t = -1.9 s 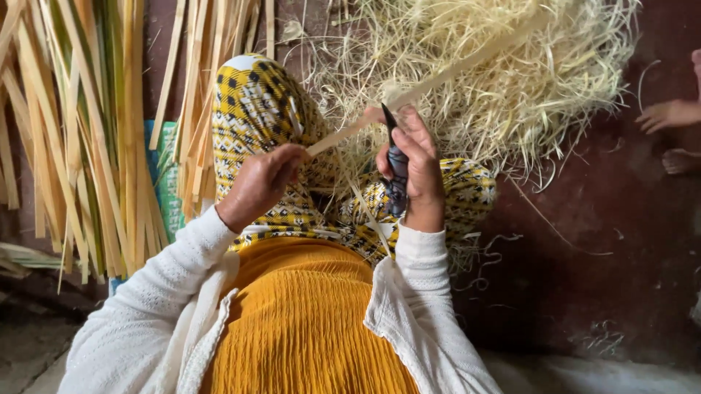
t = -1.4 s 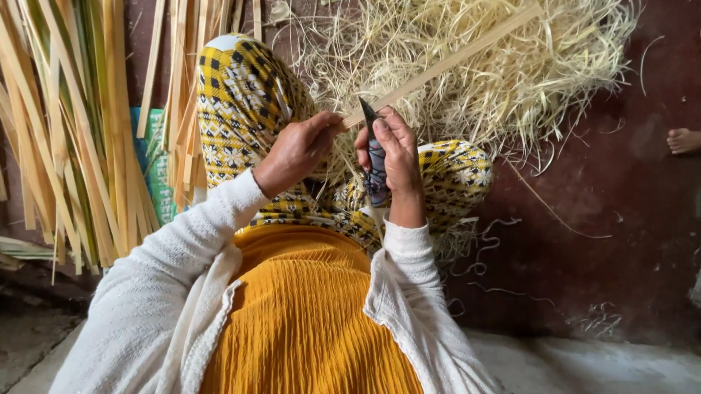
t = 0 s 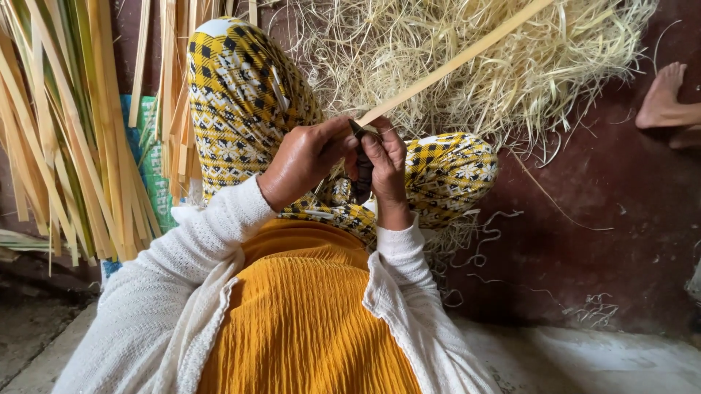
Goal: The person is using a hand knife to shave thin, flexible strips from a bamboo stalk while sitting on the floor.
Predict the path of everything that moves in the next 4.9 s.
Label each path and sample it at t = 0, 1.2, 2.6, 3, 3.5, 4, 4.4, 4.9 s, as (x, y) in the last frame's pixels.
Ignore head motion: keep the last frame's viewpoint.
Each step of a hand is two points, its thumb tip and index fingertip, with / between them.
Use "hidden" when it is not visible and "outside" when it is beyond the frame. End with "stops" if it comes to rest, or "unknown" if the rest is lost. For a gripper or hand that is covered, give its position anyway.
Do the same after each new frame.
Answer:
knife with dark wrapped handle: (363, 160) (377, 157) (356, 158) (424, 124) (439, 146) (358, 162) stops
long thin bamboo strip: (438, 74) (412, 46) (351, 109) (343, 133) (372, 82) (412, 89) (411, 95) (367, 121)
left hand: (355, 144)/(362, 125) (330, 121)/(333, 120) (339, 131)/(328, 140) (319, 157)/(304, 174) (307, 138)/(307, 151) (341, 136)/(345, 126) (341, 137)/(351, 122) (341, 143)/(348, 126)
right hand: (370, 135)/(363, 117) (373, 118)/(373, 83) (354, 131)/(351, 119) (430, 98)/(432, 86) (462, 102)/(467, 76) (353, 140)/(358, 103) (354, 139)/(357, 118) (355, 141)/(358, 126)

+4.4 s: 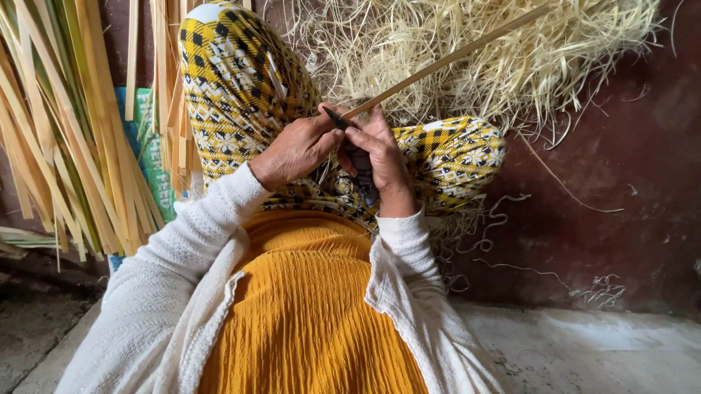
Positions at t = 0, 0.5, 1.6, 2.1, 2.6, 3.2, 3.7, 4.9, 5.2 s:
knife with dark wrapped handle: (355, 155) (358, 157) (452, 115) (379, 150) (359, 157) stops
long thin bamboo strip: (411, 80) (365, 109) (329, 149) (384, 79) (398, 81) (387, 90) (361, 110) (383, 82) (380, 88)
left hand: (338, 128)/(349, 111) (339, 133)/(345, 114) (313, 166)/(294, 189) (326, 123)/(332, 130) (344, 128)/(351, 121) (346, 132)/(342, 138) (343, 135)/(330, 148) (342, 127)/(347, 121) (343, 130)/(352, 118)
right hand: (352, 129)/(355, 107) (353, 131)/(356, 115) (461, 89)/(466, 67) (375, 117)/(382, 102) (351, 128)/(362, 110) (353, 132)/(354, 117) (355, 124)/(358, 118) (359, 132)/(369, 113) (357, 129)/(364, 120)

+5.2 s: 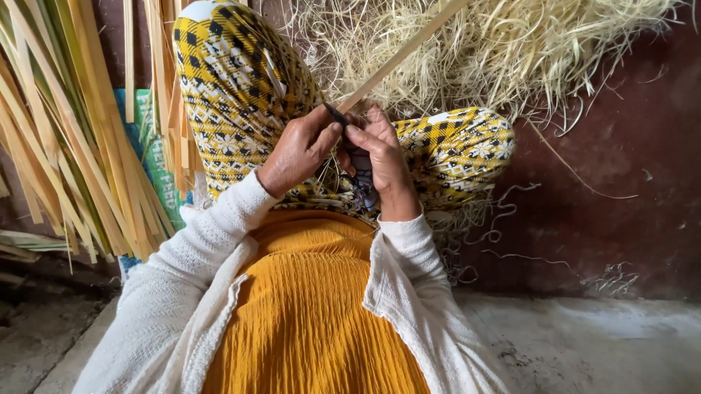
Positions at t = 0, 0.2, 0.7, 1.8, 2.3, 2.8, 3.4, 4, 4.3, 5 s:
knife with dark wrapped handle: (357, 154) (356, 154) (356, 153) (424, 124) (361, 151) (394, 128) (420, 110) (369, 152) (360, 152) (427, 108)
long thin bamboo strip: (372, 81) (368, 83) (364, 88) (357, 84) (361, 102) (351, 118) (349, 129) (354, 82) (365, 84) (361, 115)
left hand: (336, 126)/(345, 114) (340, 128)/(341, 127) (340, 127)/(332, 138) (304, 144)/(304, 143) (324, 130)/(329, 128) (319, 151)/(321, 154) (304, 178)/(304, 178) (309, 142)/(313, 147) (322, 136)/(324, 141) (311, 172)/(313, 177)
right hand: (351, 125)/(358, 115) (350, 127)/(354, 116) (351, 127)/(352, 117) (423, 90)/(429, 45) (350, 126)/(348, 112) (387, 99)/(390, 87) (422, 85)/(422, 62) (360, 120)/(360, 92) (348, 125)/(348, 115) (424, 72)/(426, 54)

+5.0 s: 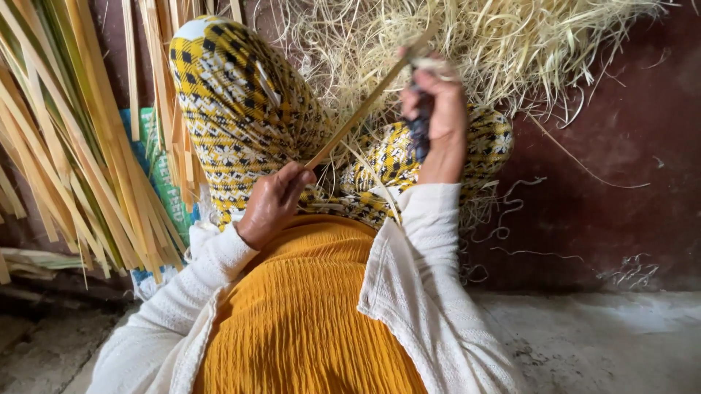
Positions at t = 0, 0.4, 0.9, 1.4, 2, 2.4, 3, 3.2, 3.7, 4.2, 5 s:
knife with dark wrapped handle: (421, 107) (458, 93) (400, 112) (383, 116) (346, 144) (349, 143) (349, 144) (349, 144) (357, 143) (408, 117) (356, 143)
long thin bamboo strip: (356, 117) (353, 106) (269, 105) (345, 87) (368, 63) (418, 41) (377, 64) (363, 74) (353, 91) (346, 124) (359, 63)
left hand: (310, 176)/(312, 181) (237, 113)/(242, 115) (296, 24)/(299, 1) (328, 98)/(349, 99) (336, 116)/(341, 124) (342, 120)/(333, 131) (340, 118)/(337, 120) (339, 117)/(336, 123) (343, 115)/(326, 138) (317, 147)/(303, 180) (324, 119)/(327, 118)
right hand: (416, 72)/(416, 53) (468, 62)/(468, 37) (399, 91)/(393, 42) (380, 89)/(382, 68) (337, 116)/(338, 94) (337, 115)/(349, 85) (338, 117)/(344, 94) (339, 118)/(341, 98) (349, 117)/(349, 104) (407, 85)/(407, 74) (343, 114)/(347, 86)

